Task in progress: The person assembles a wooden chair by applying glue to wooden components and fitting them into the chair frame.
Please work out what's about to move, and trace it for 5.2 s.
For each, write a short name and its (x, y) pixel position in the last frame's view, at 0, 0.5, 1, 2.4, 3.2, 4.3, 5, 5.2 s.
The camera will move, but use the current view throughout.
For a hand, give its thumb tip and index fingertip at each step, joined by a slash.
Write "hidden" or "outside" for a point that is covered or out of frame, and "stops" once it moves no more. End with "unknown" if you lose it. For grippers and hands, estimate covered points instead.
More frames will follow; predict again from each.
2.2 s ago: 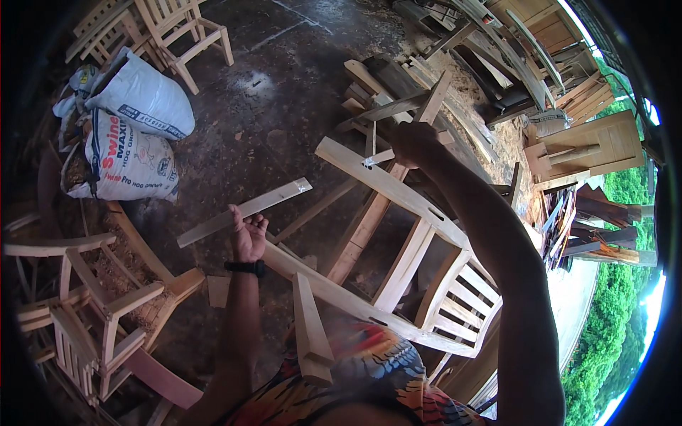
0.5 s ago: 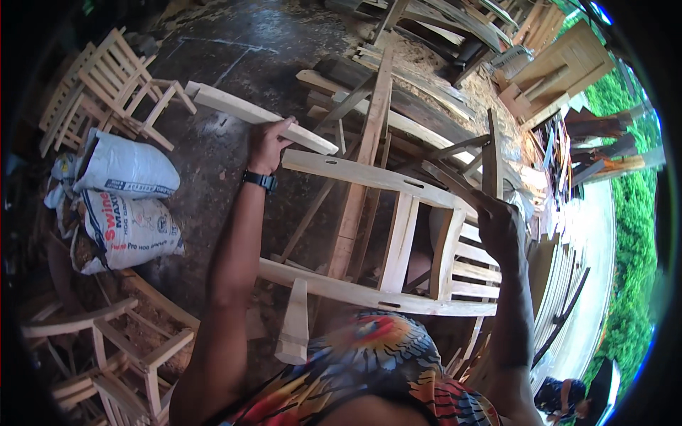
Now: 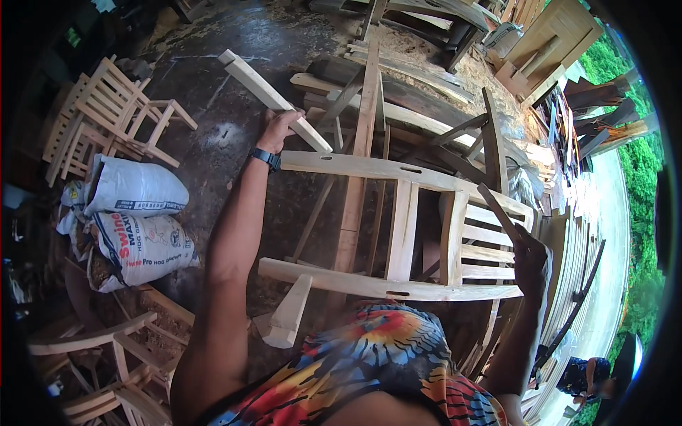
thin wooden glue stick: (504, 219) (501, 218) (479, 208) (440, 171) (441, 170) (439, 168) (435, 165) (455, 175)
narrow wooden rail: (277, 102) (280, 108) (308, 103) (326, 114) stops
left hand: (300, 112)/(299, 111) (303, 121)/(302, 118) (326, 129)/(324, 127) (228, 250)/(218, 246) (242, 252)/(235, 249) (244, 251)/(243, 250) (250, 254)/(246, 252) (253, 264)/(246, 262)
right hand: (519, 238)/(519, 224) (516, 240)/(515, 225) (497, 228)/(494, 214) (452, 169)/(446, 168) (457, 171)/(445, 167) (449, 165)/(451, 169) (452, 171)/(451, 171) (479, 187)/(471, 182)

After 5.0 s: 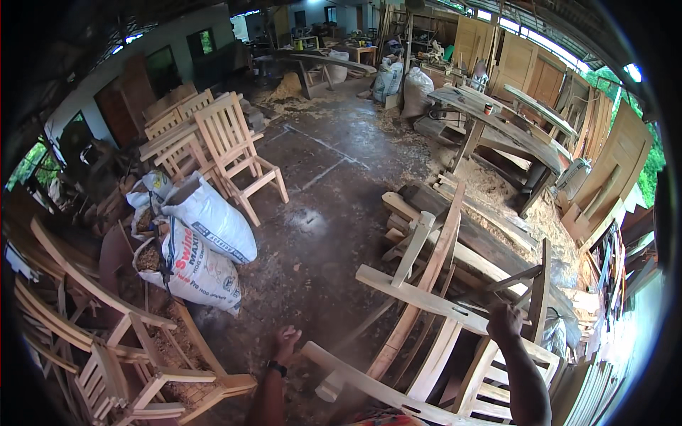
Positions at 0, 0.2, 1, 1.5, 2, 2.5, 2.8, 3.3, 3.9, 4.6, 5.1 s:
thin wooden glue stick: (482, 310) (495, 321) (463, 390) (438, 408) (439, 405) (440, 411) (452, 415) (437, 413) (428, 406) (427, 408) (422, 410)
left hand: (299, 331)/(295, 329) (297, 340)/(291, 336) (305, 370)/(299, 364) (356, 409)/(350, 399) (370, 410)/(369, 394) (370, 397)/(375, 376) (373, 399)/(378, 381) (371, 401)/(373, 378) stops
right hand: (494, 318)/(493, 318) (510, 334)/(506, 329) (483, 395)/(475, 390) (450, 412)/(437, 405) (440, 411)/(439, 408) (440, 419)/(444, 415) (458, 417)/(451, 411) (447, 417)/(441, 411) (432, 415)/(434, 408) (432, 416)/(432, 413) (424, 423)/(429, 416)

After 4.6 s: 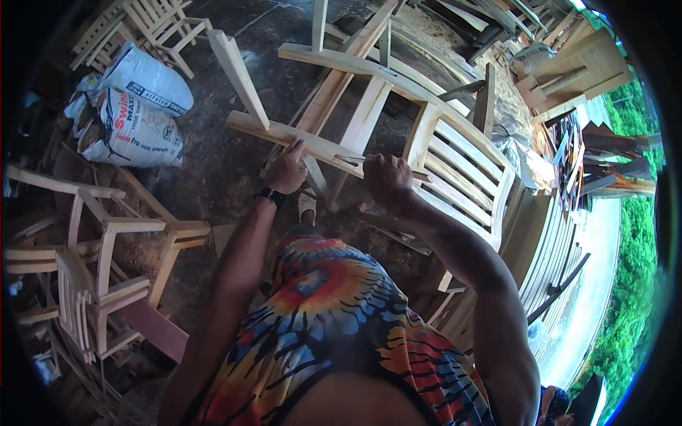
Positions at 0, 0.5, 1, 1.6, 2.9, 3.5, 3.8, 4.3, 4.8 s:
thin wooden glue stick: (364, 162) (359, 165) (411, 197) (449, 408) outside (501, 393) (507, 358) (503, 323) (509, 328)
wide tenoned wooden board: hidden hidden (490, 380) (490, 380) (497, 397) (542, 342) (530, 305) (509, 260) (504, 254)
left hand: (305, 168)/(301, 140) (301, 169)/(300, 140) (287, 161)/(292, 137) (423, 293)/(441, 283) (490, 396)/(485, 392) (544, 339)/(546, 335) (529, 305)/(533, 296) (507, 260)/(515, 250) (505, 259)/(514, 246)
right hand: (373, 172)/(372, 172) (365, 182)/(369, 174) (416, 216)/(415, 214) (435, 410)/(443, 410) outside (479, 404)/(494, 400) (484, 373)/(502, 366) (477, 344)/(496, 334) (482, 347)/(502, 336)

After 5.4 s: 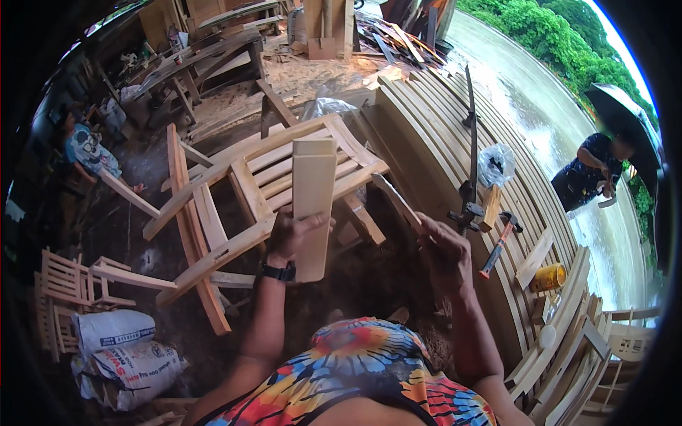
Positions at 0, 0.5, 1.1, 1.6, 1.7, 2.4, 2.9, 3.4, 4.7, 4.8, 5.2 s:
thin wooden glue stick: (405, 209) (390, 217) (386, 218) (387, 219) (383, 222) (407, 225) (375, 249) (457, 247) (324, 183) (348, 184) (393, 201)
wide tenoned wooden board: (312, 208) (321, 249) (328, 251) (327, 252) (327, 252) (312, 256) (325, 264) (310, 222) (168, 188) (160, 178) (146, 146)
left hand: (321, 212)/(324, 210) (330, 261)/(331, 258) (338, 265)/(339, 262) (338, 266)/(338, 262) (337, 267)/(338, 261) (317, 270)/(324, 265) (332, 274)/(332, 270) (300, 217)/(307, 203) (202, 188)/(190, 178) (178, 171)/(177, 168) (160, 136)/(160, 136)
right hand: (424, 237)/(419, 217) (415, 232)/(405, 218) (411, 236)/(400, 220) (412, 237)/(403, 223) (409, 237)/(399, 224) (434, 243)/(424, 230) (412, 259)/(398, 246) (434, 262)/(426, 256) (306, 204)/(300, 202) (329, 202)/(324, 199) (375, 201)/(371, 199)

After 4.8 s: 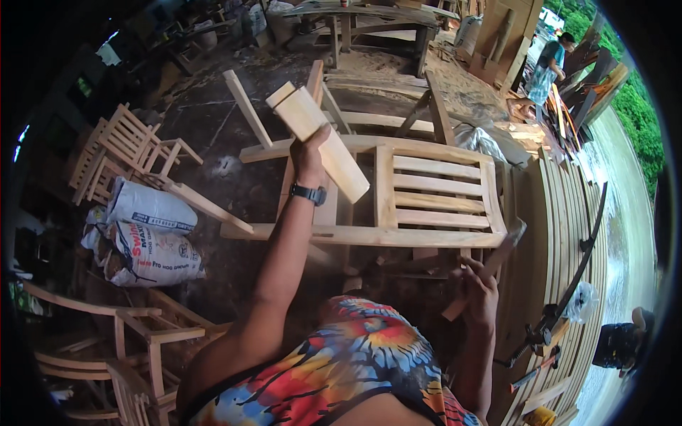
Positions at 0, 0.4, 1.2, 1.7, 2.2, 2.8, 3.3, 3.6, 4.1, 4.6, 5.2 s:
thin wooden glue stick: (491, 264) (508, 298) (503, 284) (501, 263) (498, 266) (489, 259) (503, 319) (515, 379) outside outside outside
wide tenoned wooden board: (321, 142) (309, 89) (307, 93) (301, 98) (322, 88) (320, 92) (323, 100) stops
wide tenoned wooden board: (546, 396) (546, 396) (546, 396) (546, 396) (546, 396) (546, 396) (546, 396) (546, 396) (549, 391) (563, 395) (537, 348)
left hand: (326, 129)/(323, 122) (315, 74)/(313, 73) (306, 77)/(303, 77) (294, 81)/(293, 81) (334, 83)/(325, 80) (329, 89)/(322, 86) (315, 140)/(307, 137) (479, 301)/(483, 296) (529, 405)/(548, 384) (554, 393)/(551, 395) (535, 337)/(535, 344)
right hand: (467, 269)/(461, 259) (495, 287)/(491, 281) (489, 276)/(487, 270) (483, 257)/(481, 252) (481, 260)/(478, 256) (470, 260)/(466, 258) (485, 319)/(485, 318) (506, 376)/(507, 373) outside (543, 422)/(541, 423) outside

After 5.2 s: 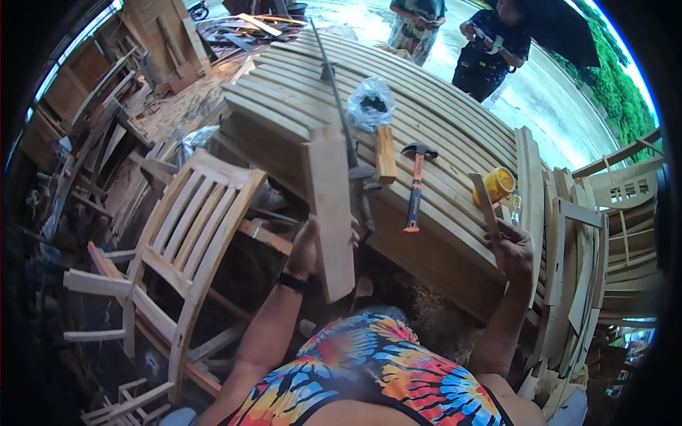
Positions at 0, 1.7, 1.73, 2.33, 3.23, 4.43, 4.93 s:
thin wooden glue stick: (489, 215) (197, 324) (197, 324) (190, 319) (204, 322) (170, 322) (179, 334)
wide tenoned wooden board: (331, 213) (151, 358) (151, 358) (155, 356) (149, 352) (148, 357) (147, 358)
left hand: (309, 216)/(342, 205) (154, 367)/(146, 341) (155, 367)/(147, 341) (159, 368)/(144, 342) (150, 363)/(140, 340) (151, 371)/(138, 346) (148, 371)/(137, 346)
right hand: (496, 238)/(491, 220) (230, 346)/(213, 331) (230, 345)/(213, 330) (220, 340)/(207, 326) (232, 331)/(221, 320) (201, 345)/(185, 331) (208, 349)/(193, 335)

